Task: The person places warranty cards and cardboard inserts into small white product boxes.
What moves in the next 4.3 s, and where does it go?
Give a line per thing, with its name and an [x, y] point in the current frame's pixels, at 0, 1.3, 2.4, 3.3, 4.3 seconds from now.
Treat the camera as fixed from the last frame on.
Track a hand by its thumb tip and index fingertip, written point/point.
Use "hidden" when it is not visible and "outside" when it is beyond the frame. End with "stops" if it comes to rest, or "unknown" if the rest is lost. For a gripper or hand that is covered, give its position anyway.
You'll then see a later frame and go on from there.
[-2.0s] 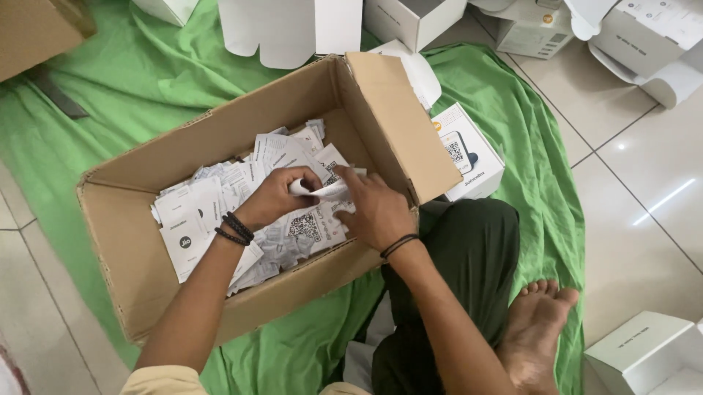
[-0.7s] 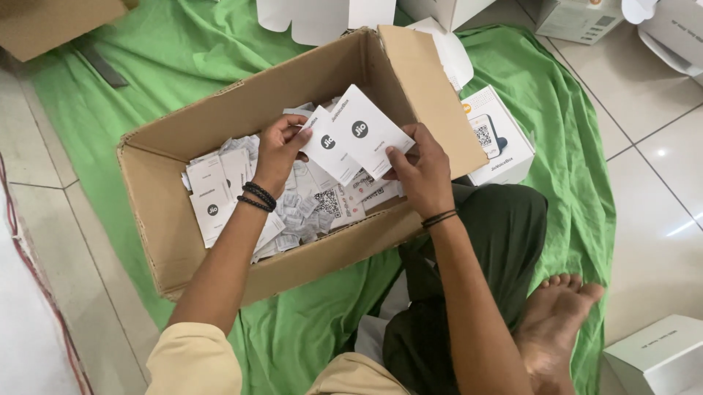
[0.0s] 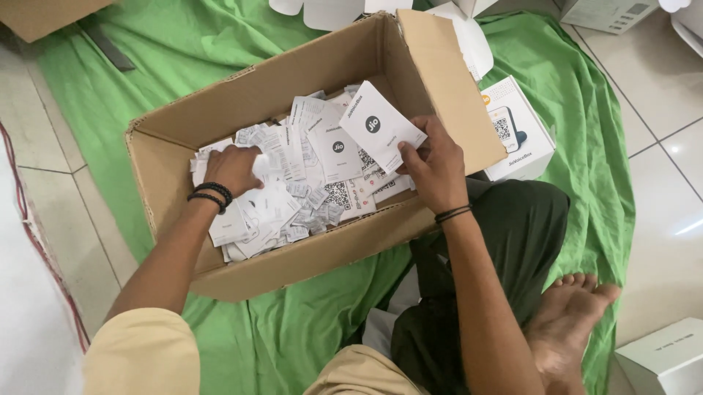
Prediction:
bunch of Jio warranty cards: [381, 127] [439, 99] [403, 109] [687, 333] [653, 376]
left hand: [260, 190]/[256, 148] [377, 139]/[370, 107] [320, 160]/[311, 147] [697, 351]/outside outside
right hand: [402, 142]/[409, 128] [438, 133]/[455, 97] [421, 127]/[424, 123] [692, 354]/[682, 322] outside

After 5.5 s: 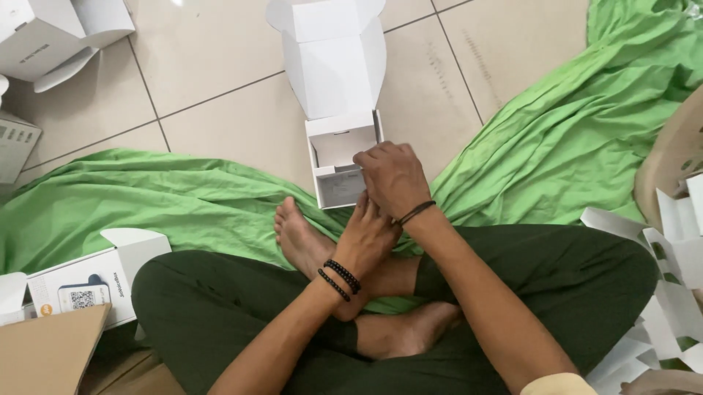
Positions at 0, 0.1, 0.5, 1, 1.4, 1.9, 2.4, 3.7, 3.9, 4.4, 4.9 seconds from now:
white product box: [345, 160] [345, 160] [345, 160] [345, 160] [345, 160] [345, 160] [345, 160] [357, 150] [355, 148] [351, 146] [349, 145]
folded white cardboard insert: [343, 147] [345, 150] [349, 150] [364, 149] [361, 160] [361, 160] [361, 160] hidden hidden hidden hidden
flat white cardboard insert with notches: hidden hidden hidden hidden hidden outside outside [355, 145] [349, 148] [344, 150] [341, 149]
left hand: [394, 229]/[398, 212] [394, 229]/[397, 210] [355, 203]/[361, 185] [349, 158]/[347, 142] [545, 246]/[559, 228] outside outside/[669, 360] [341, 179]/[317, 115] [335, 180]/[315, 117] [328, 182]/[312, 119] [327, 181]/[310, 119]
right hand: [367, 169]/[363, 164] [368, 172]/[366, 168] [386, 184]/[382, 171] [393, 206]/[382, 190] [551, 292]/[560, 279] outside outside [390, 129]/[380, 101] [382, 138]/[377, 108] [380, 141]/[373, 113] [377, 139]/[372, 111]

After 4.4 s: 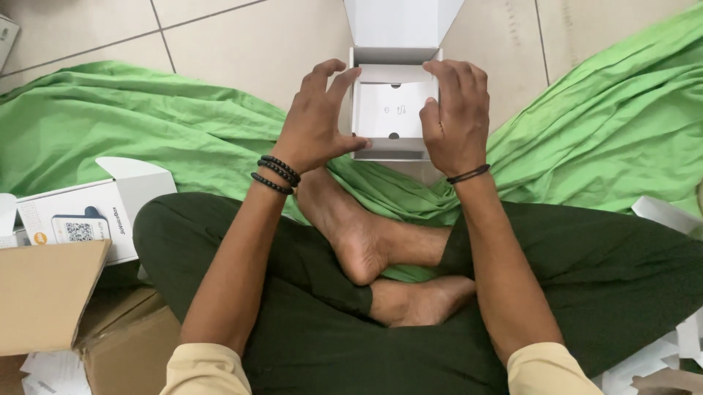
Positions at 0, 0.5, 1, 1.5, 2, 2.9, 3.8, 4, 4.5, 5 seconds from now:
white product box: [395, 106] [394, 105] [392, 100] [394, 100] [393, 98] [396, 73] [402, 107] [408, 88] [416, 94] [420, 86]
flat white cardboard insert with notches: [394, 110] [390, 108] [383, 107] [394, 90] [393, 79] [393, 94] hidden hidden hidden hidden
left hand: [364, 145]/[356, 69] [364, 144]/[352, 70] [364, 136]/[352, 68] [364, 118]/[355, 46] [371, 92]/[360, 65] [305, 22]/[344, 17] [362, 116]/[348, 96] [346, 99]/[351, 81] [364, 105]/[359, 71] [366, 105]/[361, 64]
right hand: [432, 102]/[430, 67] [429, 99]/[428, 65] [417, 111]/[423, 70] [413, 128]/[448, 59] [408, 111]/[450, 53] [521, 13]/[461, 14] [437, 111]/[452, 92] [490, 94]/[465, 75] [505, 94]/[491, 45] [497, 89]/[485, 55]

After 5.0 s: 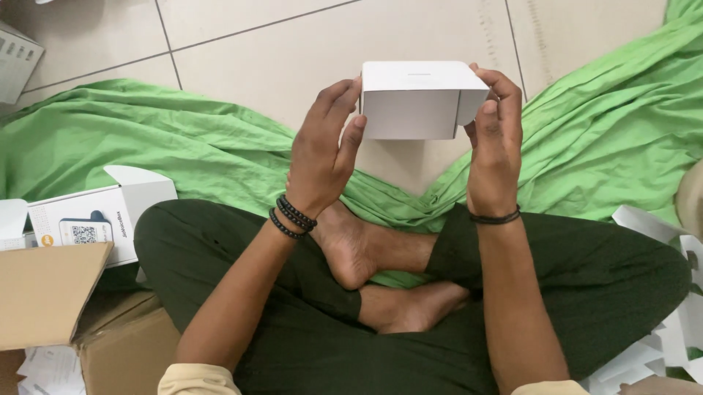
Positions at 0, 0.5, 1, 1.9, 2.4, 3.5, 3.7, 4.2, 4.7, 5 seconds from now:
white product box: [415, 101] [404, 95] [370, 43] hidden hidden hidden hidden hidden hidden hidden
white product box: hidden hidden hidden outside outside [392, 144] [390, 153] [342, 160] stops
left hand: [363, 119]/[359, 79] [366, 121]/[348, 81] [310, 118]/[302, 95] [234, 64]/[222, 54] [135, 5]/outside [364, 158]/[364, 116] [334, 192]/[333, 157] [44, 370]/[33, 356] [136, 364]/[99, 371] [119, 369]/[98, 374]
right hand: [490, 105]/[479, 73] [440, 113]/[452, 77] [411, 132]/[435, 117] [334, 95]/[333, 61] [329, 107]/[330, 74] [421, 138]/[442, 108] [424, 135]/[450, 102] [193, 271]/[164, 249] outside [100, 392]/[85, 394]

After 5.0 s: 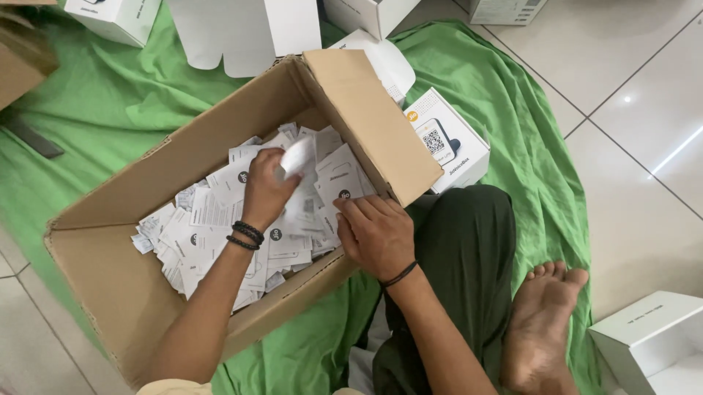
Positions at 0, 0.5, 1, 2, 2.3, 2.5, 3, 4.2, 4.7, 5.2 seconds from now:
bunch of QR code cards: [302, 162] [323, 192] [370, 182] [368, 146] [368, 143] [366, 143] [363, 146] [337, 168] [362, 142] [365, 144]
QR code leaflet: [292, 157] [291, 151] [254, 173] [294, 138] stops
QR code leaflet: hidden hidden hidden [297, 229] [297, 229] [305, 236] [305, 235] [276, 173] [249, 156] hidden
left hand: [302, 182]/[289, 165] [292, 154]/[296, 137] [220, 137]/[276, 141] [282, 222]/[280, 219] [284, 207]/[281, 192] [295, 231]/[284, 216] [305, 228]/[303, 213] [278, 167]/[275, 145] [257, 163]/[244, 135] [323, 208]/[318, 199]
right hand: [341, 214]/[337, 204] [334, 208]/[352, 181] [371, 183]/[375, 172] [368, 152]/[370, 137] [368, 149]/[371, 132] [368, 149]/[370, 132] [366, 150]/[367, 135] [332, 177]/[335, 151] [356, 148]/[361, 127] [368, 145]/[369, 128]

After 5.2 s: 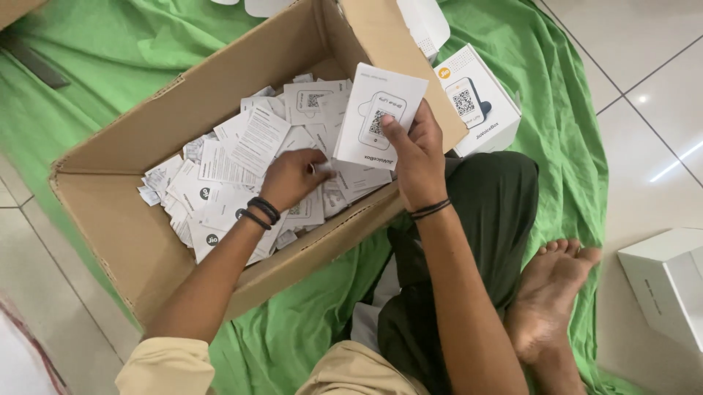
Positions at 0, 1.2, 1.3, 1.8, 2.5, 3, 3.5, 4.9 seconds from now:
white product box: [666, 285] [649, 291] [620, 302] [631, 331] [609, 300] [609, 300] [609, 300] [617, 320]
bunch of QR code cards: [380, 117] [698, 386] [691, 374] [626, 316] [650, 372] stops
left hand: [330, 182]/[325, 173] [611, 317]/[611, 313] [604, 353]/[600, 340] [610, 375]/[605, 371] outside outside outside outside
right hand: [387, 116]/[389, 99] outside outside [627, 317]/[667, 320] outside outside outside outside

